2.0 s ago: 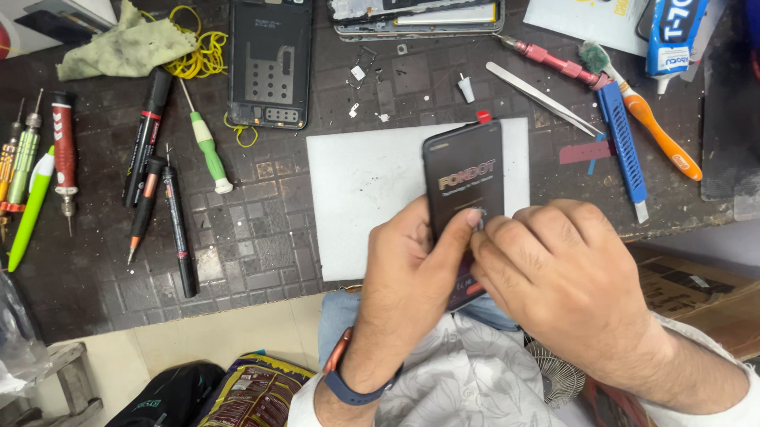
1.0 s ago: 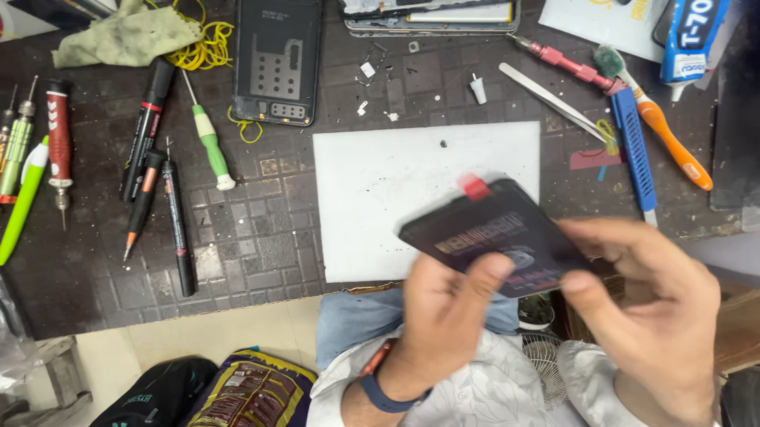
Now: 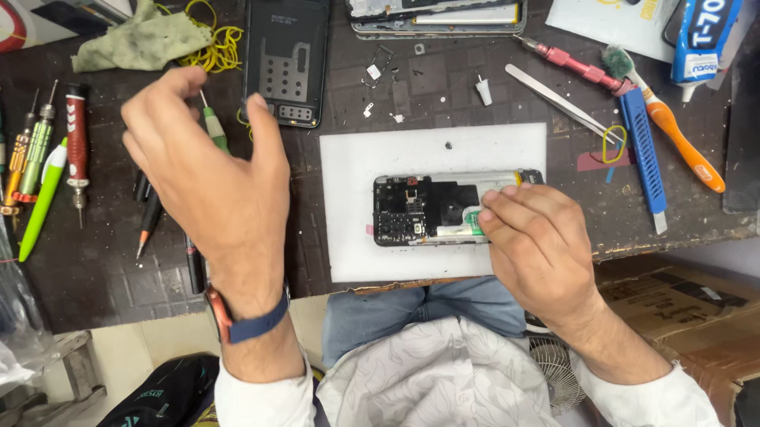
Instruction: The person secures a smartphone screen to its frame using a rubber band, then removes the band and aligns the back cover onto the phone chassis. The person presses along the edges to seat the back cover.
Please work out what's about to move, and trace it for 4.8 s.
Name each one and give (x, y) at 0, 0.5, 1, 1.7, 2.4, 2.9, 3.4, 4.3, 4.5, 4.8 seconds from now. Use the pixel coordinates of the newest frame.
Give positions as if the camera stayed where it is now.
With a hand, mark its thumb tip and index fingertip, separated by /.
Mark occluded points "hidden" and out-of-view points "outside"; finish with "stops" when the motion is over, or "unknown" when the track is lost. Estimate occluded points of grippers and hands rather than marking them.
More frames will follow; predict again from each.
smartphone chassis with screen: (457, 209) (457, 213) (458, 211) (456, 213) (458, 213) (458, 213) (458, 213) (494, 209) (499, 208) (509, 212)
dark teal phone back cover: (286, 56) (288, 57) (278, 56) (293, 51) (292, 73) (413, 174) (528, 218) (684, 239) (689, 260) (700, 265)
left hand: (257, 112)/(205, 87) (271, 85)/(230, 57) (228, 66)/(227, 46) (259, 80)/(245, 67) (273, 125)/(254, 111) (433, 249)/(410, 217) (493, 274)/(470, 240) (473, 251)/(480, 172) (467, 244)/(474, 180) (476, 244)/(490, 171)
right hand: (489, 212)/(487, 216) (479, 255)/(481, 223) (479, 257)/(473, 227) (478, 258)/(474, 231) (496, 265)/(501, 250) (495, 300)/(580, 215) (537, 268)/(563, 234) (566, 236)/(645, 195) (561, 240)/(632, 205) (569, 242)/(639, 206)

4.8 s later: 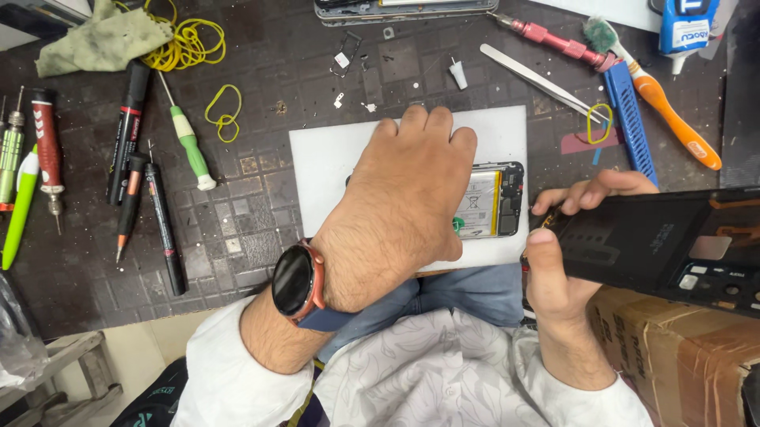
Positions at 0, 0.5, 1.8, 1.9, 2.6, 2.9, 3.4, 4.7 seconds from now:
smartphone chassis with screen: (480, 200) (466, 202) (406, 205) (405, 204) (402, 203) (403, 202) (401, 202) (398, 172)
dark teal phone back cover: (665, 246) (667, 237) (666, 236) (666, 235) (647, 224) (632, 213) (630, 219) (441, 221)
white foam mat: (332, 166) (434, 124) (402, 139) stops
left hand: (445, 234)/(453, 159) (448, 213)/(469, 167) (413, 225)/(385, 199) (407, 228)/(378, 201) (397, 243)/(312, 224) (397, 246)/(312, 227) (389, 252)/(313, 225) (344, 244)/(382, 218)
right hand: (537, 228)/(605, 188) (547, 230)/(606, 188) (537, 237)/(585, 195) (537, 238)/(584, 195) (502, 244)/(569, 195) (493, 246)/(566, 191) (491, 251)/(569, 193) (525, 235)/(523, 210)

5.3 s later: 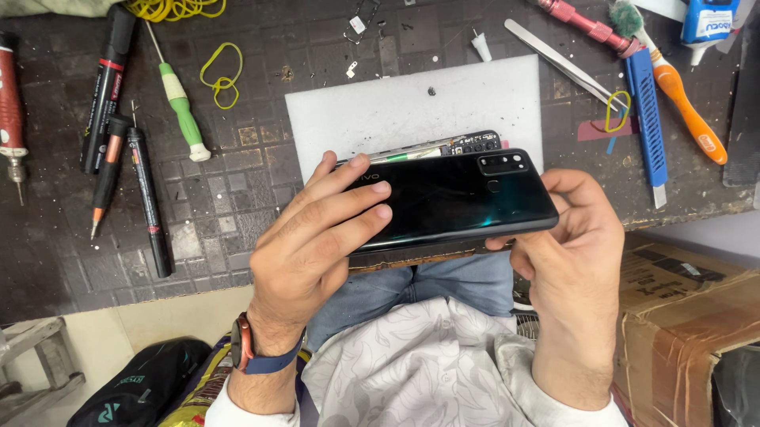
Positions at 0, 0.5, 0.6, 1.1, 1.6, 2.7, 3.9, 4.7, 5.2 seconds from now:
dark teal phone back cover: (444, 199) (447, 205) (450, 208) (445, 217) (441, 205) (455, 191) (421, 273) (453, 209) (453, 198)
left hand: (363, 213)/(388, 209) (372, 225)/(392, 220) (370, 225)/(390, 221) (382, 247)/(390, 236) (337, 208)/(332, 194) (357, 212)/(352, 199) (351, 289)/(346, 274) (357, 219)/(364, 214) (353, 213)/(365, 208)
right hand: (516, 208)/(534, 189) (530, 201)/(530, 176) (530, 203)/(524, 177) (555, 207)/(566, 182) (547, 217)/(581, 193) (542, 183)/(594, 177) (488, 274)/(498, 266) (508, 223)/(532, 195) (504, 211)/(525, 174)

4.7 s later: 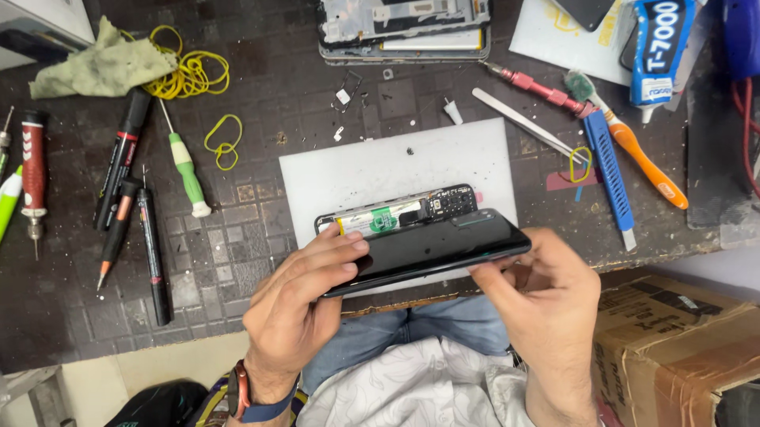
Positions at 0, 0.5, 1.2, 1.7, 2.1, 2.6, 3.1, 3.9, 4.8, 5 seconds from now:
dark teal phone back cover: (425, 253) (425, 243) (429, 239) (430, 239) (431, 238) (430, 236) (431, 238) (430, 244) (418, 245) (413, 233)
left hand: (339, 264)/(344, 261) (336, 259)/(344, 256) (346, 253)/(351, 252) (344, 252)/(351, 252) (346, 252)/(352, 251) (348, 251)/(352, 252) (347, 252)/(351, 252) (346, 254)/(353, 256) (377, 273)/(366, 275) (377, 269)/(361, 278)
right hand: (478, 263)/(496, 238) (474, 253)/(491, 219) (459, 244)/(491, 212) (462, 248)/(496, 210) (462, 245)/(498, 210) (459, 245)/(481, 229) (463, 251)/(468, 236) (503, 238)/(515, 227) (475, 267)/(465, 265) (478, 264)/(466, 258)

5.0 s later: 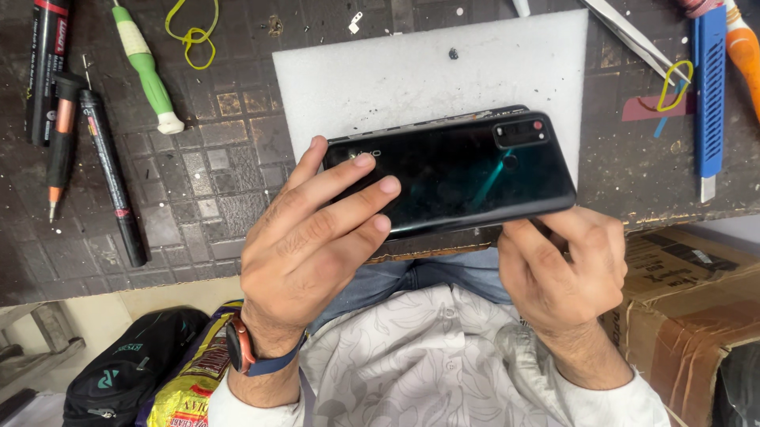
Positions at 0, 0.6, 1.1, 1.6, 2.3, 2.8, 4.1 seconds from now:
left hand: (398, 220)/(377, 231) (391, 216)/(371, 235) (394, 222)/(362, 243) (394, 219)/(363, 241) (386, 216)/(356, 243) (382, 210)/(365, 226) (386, 216)/(367, 236)

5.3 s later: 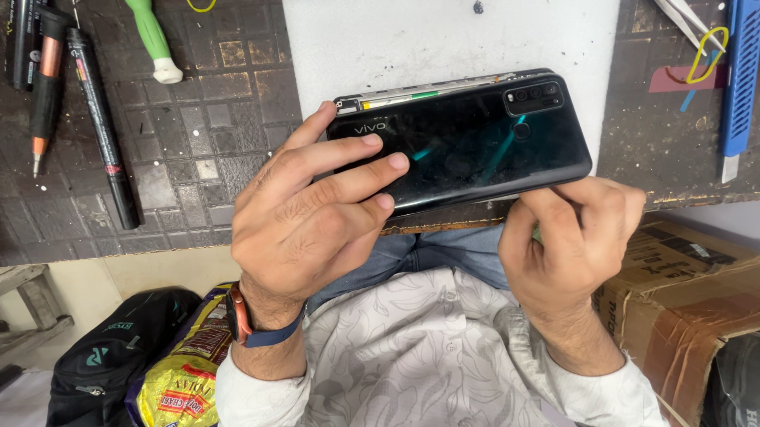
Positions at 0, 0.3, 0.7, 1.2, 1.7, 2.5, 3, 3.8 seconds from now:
right hand: (537, 191)/(521, 184) (530, 199)/(520, 181) (531, 196)/(533, 187) (531, 199)/(517, 183) (525, 209)/(508, 177) (547, 211)/(515, 180) (509, 232)/(507, 179) (468, 237)/(511, 185)

